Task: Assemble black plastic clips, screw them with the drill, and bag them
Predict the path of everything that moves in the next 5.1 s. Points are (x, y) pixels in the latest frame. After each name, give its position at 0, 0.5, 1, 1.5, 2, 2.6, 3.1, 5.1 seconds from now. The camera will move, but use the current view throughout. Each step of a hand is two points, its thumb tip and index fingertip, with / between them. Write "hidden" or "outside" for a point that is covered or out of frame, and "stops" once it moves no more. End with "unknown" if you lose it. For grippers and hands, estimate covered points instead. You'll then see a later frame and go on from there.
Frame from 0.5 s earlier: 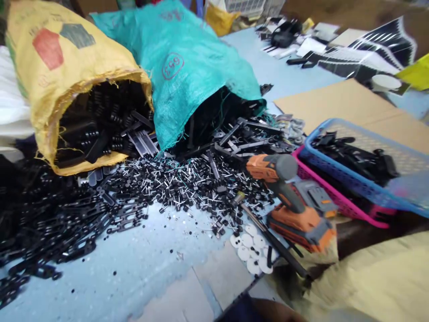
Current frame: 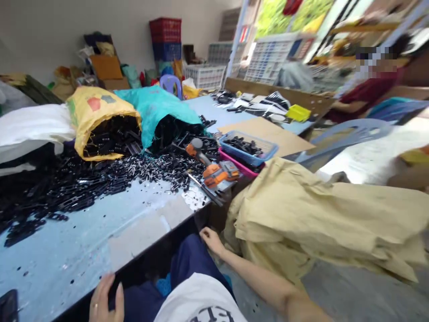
left hand: (121, 284)/(117, 273) outside outside outside outside (78, 208)/(73, 202) (52, 199)/(30, 200) (103, 268)/(81, 260)
right hand: (196, 240)/(197, 235) (200, 267)/(198, 268) (194, 291)/(195, 287) (169, 307)/(169, 304) outside (111, 239)/(120, 238) (57, 155)/(67, 149) (111, 117)/(115, 120)

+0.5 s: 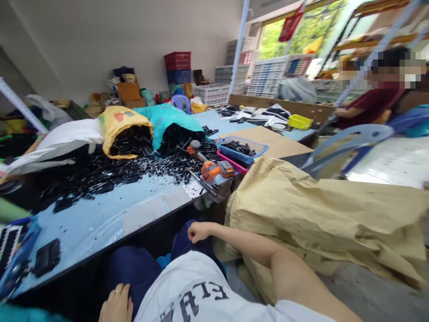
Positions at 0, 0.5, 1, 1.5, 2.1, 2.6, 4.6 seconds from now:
left hand: (123, 301)/(129, 287) (126, 309)/(131, 308) (114, 305)/(120, 304) outside (105, 188)/(102, 184) (85, 186)/(71, 185) (117, 240)/(103, 228)
right hand: (195, 244)/(193, 245) (187, 258)/(189, 257) (166, 266)/(167, 266) (155, 278)/(156, 279) (127, 207)/(133, 210) (92, 155)/(98, 151) (132, 127)/(134, 130)

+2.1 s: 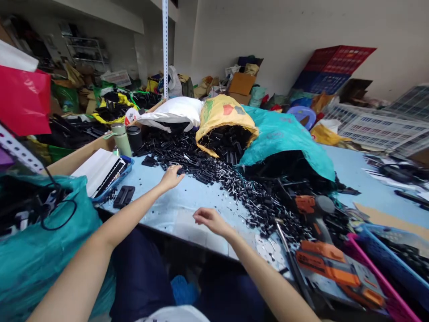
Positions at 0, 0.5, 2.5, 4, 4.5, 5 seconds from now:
left hand: (183, 174)/(182, 168) (168, 156)/(160, 149) (164, 223)/(162, 206) (182, 216)/(175, 198) (181, 216)/(173, 197) (173, 203)/(173, 196)
right hand: (194, 216)/(195, 219) (186, 133)/(191, 132) (235, 124)/(235, 128) (186, 265)/(183, 267) unknown

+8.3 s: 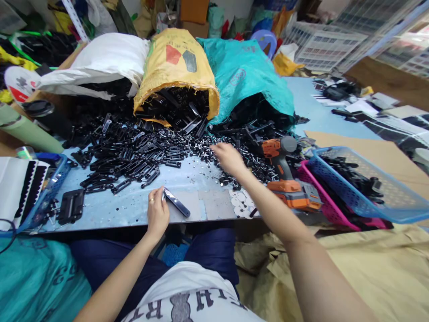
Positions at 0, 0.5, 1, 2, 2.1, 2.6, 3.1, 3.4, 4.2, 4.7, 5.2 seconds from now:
long black plastic cover piece: (177, 203) (154, 227) (173, 218) (176, 203) (176, 203) (175, 205) (181, 202) (190, 198) stops
short black plastic clip: (164, 195) (140, 228) (158, 203) (155, 204) (155, 206) (154, 206) (161, 203) (182, 209) stops
thin black plastic strip: hidden hidden (194, 161) (193, 207) (192, 211) (191, 209) (196, 207) (209, 206) stops
left hand: (167, 197)/(167, 187) outside (167, 206)/(169, 202) (192, 215)/(187, 197) (192, 219)/(188, 199) (191, 216)/(185, 198) (197, 212)/(193, 196) (210, 163)/(211, 157) (166, 190)/(163, 186) (171, 195)/(172, 188) (174, 199)/(177, 193)

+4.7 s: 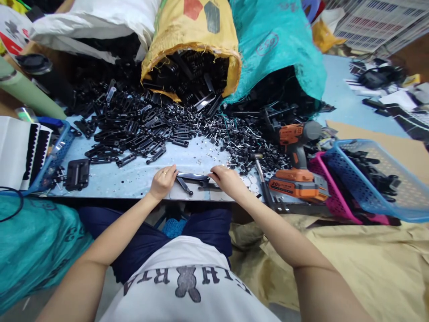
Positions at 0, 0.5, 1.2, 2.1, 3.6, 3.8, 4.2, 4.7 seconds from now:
long black plastic cover piece: (192, 177) (194, 178) (181, 179) (180, 180) (196, 183) (192, 192) (197, 221) (198, 172)
thin black plastic strip: (210, 188) (210, 188) (210, 188) (210, 188) (211, 188) (209, 198) (217, 226) hidden
left hand: (176, 173)/(177, 166) (179, 177)/(182, 172) (187, 189)/(182, 193) (180, 187)/(176, 192) (196, 197)/(197, 183) (185, 192)/(191, 189) (188, 206)/(191, 214) (201, 175)/(193, 162)
right hand: (210, 175)/(211, 175) (208, 178)/(209, 181) (183, 179)/(174, 168) (188, 179)/(175, 168) (212, 192)/(223, 184) (212, 194)/(221, 191) (217, 213)/(215, 217) (198, 132)/(199, 128)

